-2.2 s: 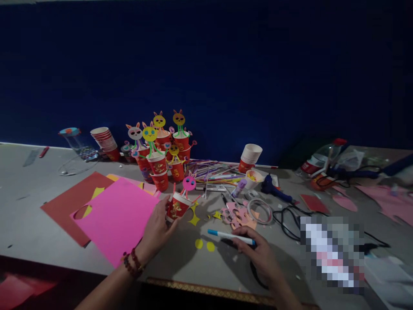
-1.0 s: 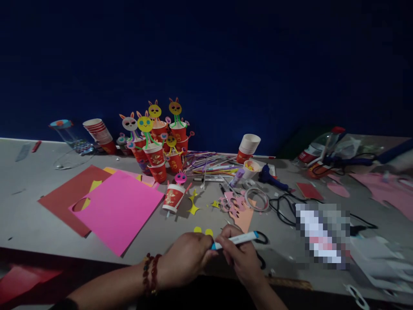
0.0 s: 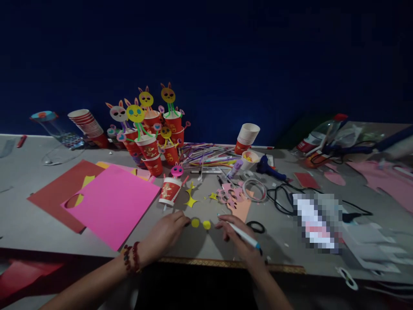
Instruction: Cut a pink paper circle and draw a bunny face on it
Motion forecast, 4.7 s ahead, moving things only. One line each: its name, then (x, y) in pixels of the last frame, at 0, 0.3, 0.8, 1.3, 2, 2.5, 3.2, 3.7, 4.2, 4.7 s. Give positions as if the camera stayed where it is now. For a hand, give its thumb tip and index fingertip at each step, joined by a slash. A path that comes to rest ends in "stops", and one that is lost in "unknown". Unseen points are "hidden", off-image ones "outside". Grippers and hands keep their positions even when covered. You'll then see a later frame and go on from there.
white marker with blue end: (243, 234) (226, 239) (220, 235) (229, 240) (219, 228) stops
left hand: (182, 225)/(190, 226) (184, 230)/(192, 227) (190, 237)/(197, 234) (187, 237)/(199, 228) (188, 242)/(199, 230) (186, 241)/(199, 231) (189, 245)/(200, 232) stops
right hand: (224, 222)/(219, 220) (217, 227)/(208, 220) (216, 225)/(203, 219) (216, 229)/(207, 224) (205, 223)/(209, 229) (203, 222)/(207, 229) (203, 223)/(206, 230) (204, 223)/(207, 230) stops

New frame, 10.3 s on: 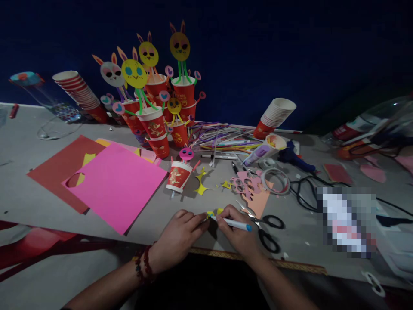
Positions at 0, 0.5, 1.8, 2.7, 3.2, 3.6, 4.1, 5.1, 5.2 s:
white marker with blue end: (234, 223) (233, 223) (234, 224) (235, 223) (235, 224) (249, 219) (249, 220) (245, 220) (245, 220)
left hand: (198, 233)/(210, 223) (197, 233)/(210, 222) (198, 232)/(210, 222) (197, 234)/(210, 222) (197, 233)/(210, 222) (194, 233)/(211, 224) (209, 216)/(219, 215) (219, 206)/(219, 206) (220, 206)/(219, 206)
right hand: (217, 215)/(222, 223) (216, 215)/(219, 223) (217, 216)/(221, 223) (218, 215)/(222, 224) (218, 216)/(223, 224) (232, 209)/(234, 212) (232, 212)/(236, 220) (228, 210)/(232, 219) (228, 210)/(231, 219)

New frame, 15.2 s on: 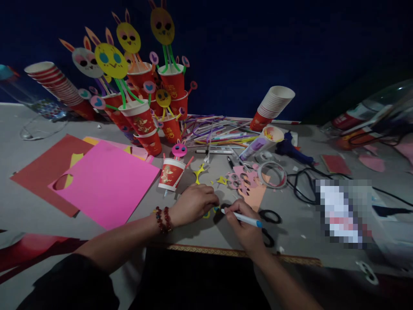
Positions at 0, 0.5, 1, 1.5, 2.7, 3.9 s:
white marker with blue end: (243, 217) (256, 217) (268, 219) (269, 216) (260, 225) (219, 165)
left hand: (217, 204)/(217, 206) (218, 205)/(218, 206) (211, 190)/(216, 191) (203, 183)/(209, 187) (219, 216)/(226, 194) (205, 179)/(215, 166)
right hand: (226, 207)/(230, 217) (241, 205)/(241, 212) (255, 205)/(252, 212) (260, 203)/(256, 211) (248, 211)/(243, 221) (257, 196)/(246, 189)

